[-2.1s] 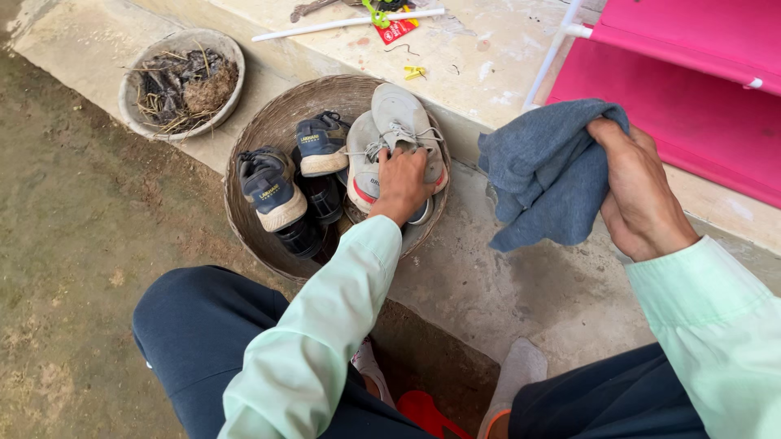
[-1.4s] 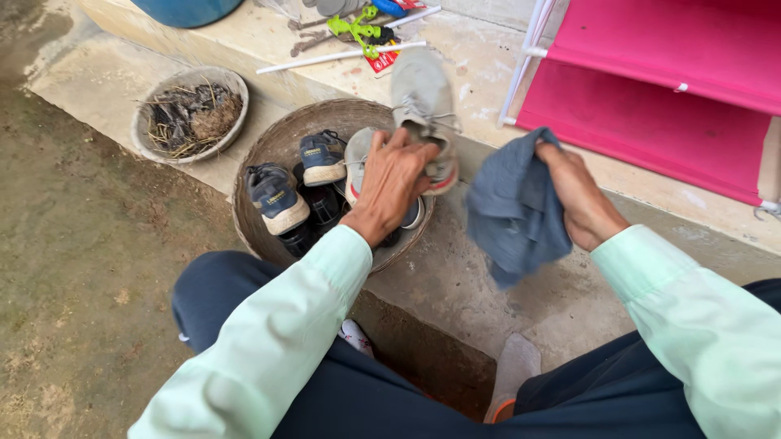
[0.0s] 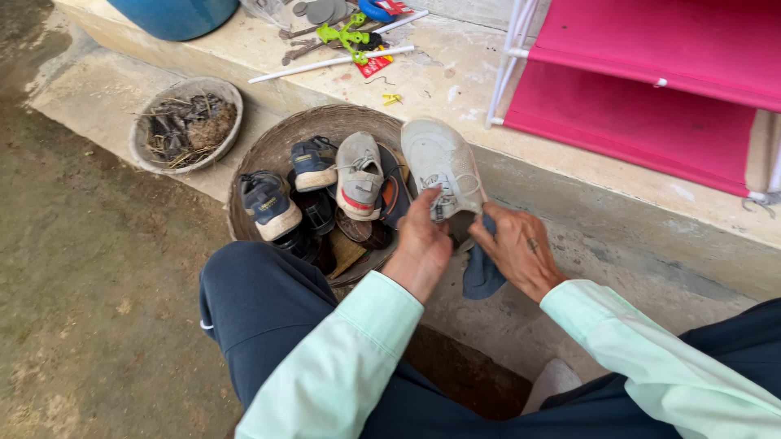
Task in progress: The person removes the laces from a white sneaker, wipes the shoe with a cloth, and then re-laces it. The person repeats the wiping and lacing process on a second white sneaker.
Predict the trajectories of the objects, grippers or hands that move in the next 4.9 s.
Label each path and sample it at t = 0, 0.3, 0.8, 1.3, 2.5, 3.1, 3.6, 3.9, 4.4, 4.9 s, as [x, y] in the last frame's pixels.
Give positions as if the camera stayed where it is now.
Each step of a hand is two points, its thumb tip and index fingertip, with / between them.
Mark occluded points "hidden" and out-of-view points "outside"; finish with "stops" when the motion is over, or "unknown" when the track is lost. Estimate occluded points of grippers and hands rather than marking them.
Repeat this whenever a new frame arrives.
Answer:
white sneaker with red heel stripe: [442, 177] [461, 169] [456, 189] [419, 121] [456, 219] [418, 211] [441, 218] [462, 193] [435, 185] [441, 179]
blue-grey cloth: [483, 266] [492, 281] [486, 160] [456, 306] [477, 184] [441, 195] [477, 201] [534, 147] [491, 206] [474, 214]
white shoelace: [447, 191] [451, 180] [453, 186] [407, 136] [463, 212] [461, 208] [459, 204] [457, 201] [436, 188] [433, 192]
left hand: [437, 187]/[442, 190] [442, 177]/[426, 174] [444, 184]/[440, 165] [400, 145]/[390, 125] [454, 229]/[458, 212] [441, 249]/[473, 228] [450, 257]/[474, 235] [443, 220]/[471, 186] [427, 193]/[417, 167] [420, 192]/[411, 171]
right hand: [474, 226]/[483, 219] [462, 235]/[479, 249] [500, 158]/[508, 121] [467, 298]/[457, 280] [506, 219]/[480, 184] [479, 236]/[445, 204] [510, 230]/[481, 201] [531, 159]/[535, 128] [504, 196]/[487, 166] [500, 240]/[472, 224]

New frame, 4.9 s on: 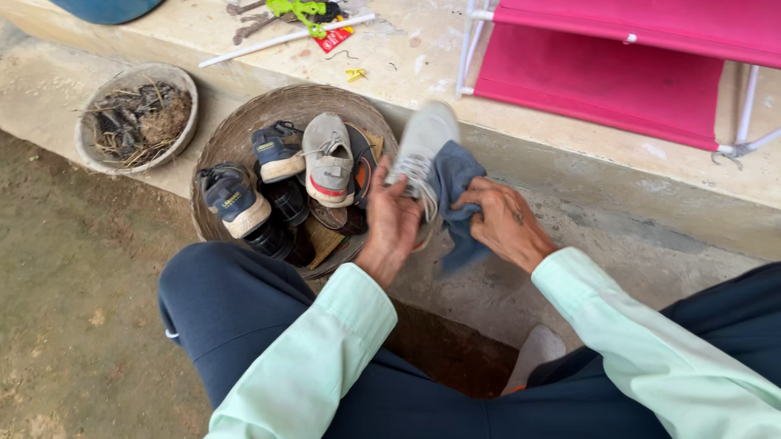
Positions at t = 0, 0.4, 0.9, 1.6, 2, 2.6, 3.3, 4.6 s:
white sneaker with red heel stripe: [420, 161] [386, 148] [365, 155] [365, 169] [363, 165] stops
blue-grey cloth: [458, 195] [407, 146] [430, 200] [423, 204] [426, 200] [443, 193] [470, 191] [521, 132]
white shoelace: [412, 176] [379, 165] [361, 177] [364, 188] [363, 187] stops
left hand: [398, 177]/[388, 155] [380, 174]/[361, 149] [357, 195]/[332, 179] [372, 201]/[341, 194] [375, 210]/[333, 205] [355, 183]/[317, 162] [418, 177]/[420, 189] [431, 111]/[451, 90]
right hand: [487, 220]/[457, 206] [449, 208]/[410, 174] [461, 195]/[436, 171] [448, 202]/[433, 174] [435, 203]/[434, 174] [455, 191]/[448, 167] [507, 153]/[539, 131] [604, 86]/[585, 87]

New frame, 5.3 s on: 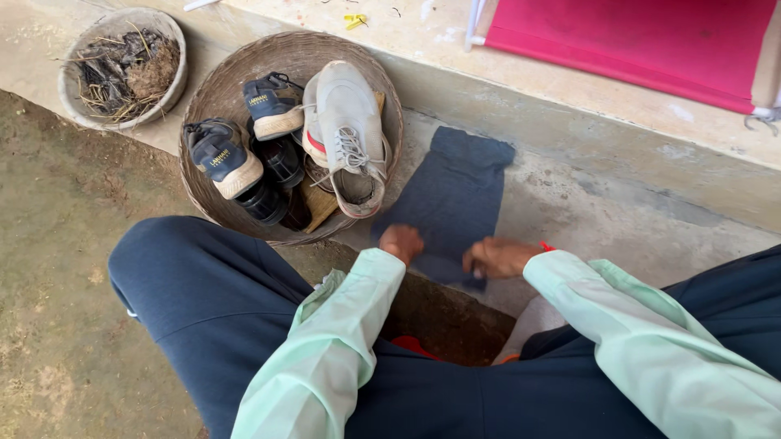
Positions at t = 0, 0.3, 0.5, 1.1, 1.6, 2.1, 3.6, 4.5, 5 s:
white sneaker with red heel stripe: [350, 134] [350, 134] [350, 134] [350, 134] [358, 128] [353, 124] [397, 108] [413, 128] [417, 148]
blue-grey cloth: [451, 201] [433, 223] stops
white shoelace: [351, 149] [351, 149] [351, 149] [351, 149] [360, 147] [347, 138] [379, 114] [379, 127] [403, 152]
left hand: [402, 252]/[404, 254] [409, 266]/[407, 263] [443, 246]/[435, 241] [394, 203]/[401, 210] [373, 179]/[377, 171] [350, 148]/[359, 146] [384, 144]/[392, 126] [404, 154]/[413, 142] [427, 165]/[432, 170]
right hand: [475, 274]/[466, 268] [471, 237]/[456, 226] [461, 173]/[453, 162] [387, 154]/[383, 146] [372, 151]/[375, 146] [363, 136]/[367, 132] [432, 77]/[432, 45] [393, 89]/[366, 61] [397, 139]/[407, 133]

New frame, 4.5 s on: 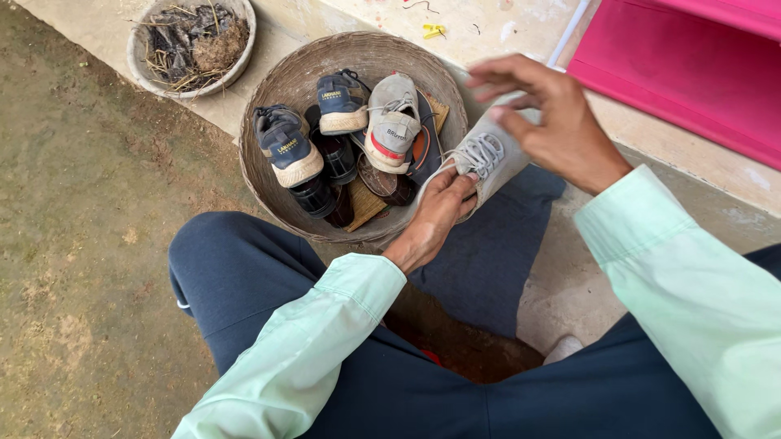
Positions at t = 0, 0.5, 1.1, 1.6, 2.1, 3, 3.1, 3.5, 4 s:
white sneaker with red heel stripe: [491, 151] [492, 173] [509, 188] [519, 125] [481, 130] [508, 158] [505, 161] [508, 154] [509, 135]
white shoelace: [481, 152] [483, 177] [502, 187] [484, 148] [478, 154] [498, 174] [499, 170] [503, 154] [493, 147]
left hand: [472, 174]/[481, 163] [494, 190]/[496, 195] [490, 207]/[499, 199] [483, 174]/[498, 160] [458, 162]/[465, 137] [487, 182]/[494, 154] [494, 188]/[504, 164] [481, 171]/[493, 161] [466, 159]/[482, 148]
right hand: [491, 112]/[470, 80] [472, 160]/[481, 155] [484, 96]/[487, 27] [494, 169]/[499, 166] [564, 130]/[562, 123] [484, 130]/[483, 129] [478, 120]/[474, 114] [509, 108]/[503, 95] [518, 154]/[511, 141]

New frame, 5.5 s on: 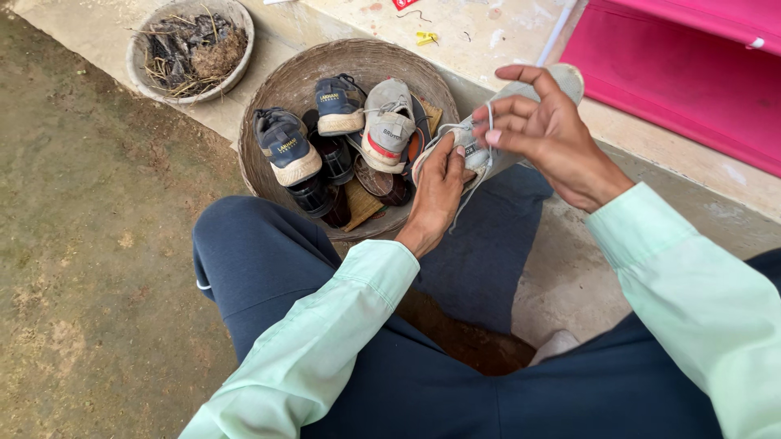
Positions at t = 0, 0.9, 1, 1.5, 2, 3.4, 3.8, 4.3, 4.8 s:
white sneaker with red heel stripe: [494, 137] [502, 164] [502, 165] [483, 159] [496, 131] [476, 120] [470, 121] [477, 119] [478, 123]
white shoelace: [486, 144] [499, 152] [502, 155] [490, 155] [489, 138] [491, 131] [467, 139] [469, 135] [473, 135]
left hand: [463, 146]/[471, 145] [468, 165]/[471, 150] [473, 166]/[478, 155] [466, 160]/[471, 149] [457, 146]/[460, 133] [435, 138]/[438, 124] [427, 138]/[440, 125] [437, 139]/[450, 130] [444, 141]/[457, 135]
right hand: [490, 135]/[498, 77] [608, 63]/[620, 54] [605, 65]/[615, 58] [498, 151]/[504, 151] [501, 168]/[519, 168] [650, 49]/[660, 111] [545, 182]/[545, 170] [472, 161]/[483, 157] [477, 148]/[483, 148]

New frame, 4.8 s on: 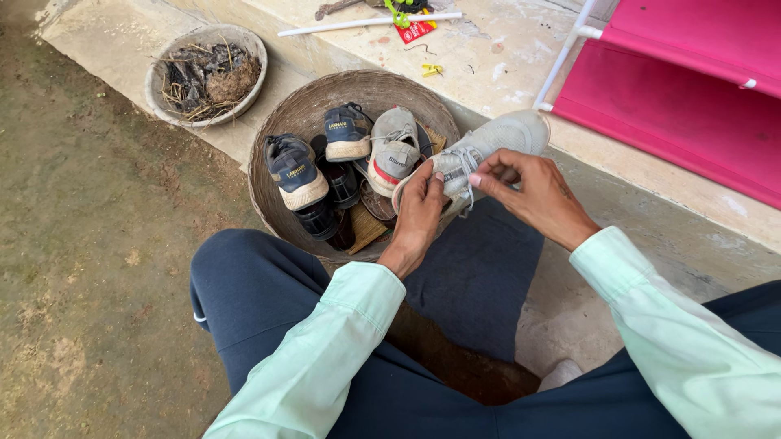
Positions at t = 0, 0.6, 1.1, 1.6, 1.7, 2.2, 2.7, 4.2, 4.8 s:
white sneaker with red heel stripe: [475, 156] [477, 180] [481, 172] [471, 177] [469, 182] [471, 178] [478, 176] [474, 173] [471, 173]
white shoelace: [470, 168] [482, 187] [480, 173] [471, 173] [472, 180] [463, 175] [472, 171] stops
left hand: [442, 173]/[455, 167] [453, 184]/[458, 174] [445, 178]/[457, 170] [439, 185]/[448, 182] [439, 186]/[447, 180] [438, 183]/[439, 169] [454, 187]/[466, 183] [453, 182]/[463, 177] [448, 178]/[458, 173]
right hand: [474, 181]/[480, 180] [499, 155]/[490, 162] [525, 131]/[527, 115] [695, 44]/[694, 59] [661, 76]/[668, 63] [544, 147]/[556, 101] [474, 185]/[484, 184] [476, 181]/[484, 178] [472, 182]/[486, 178]

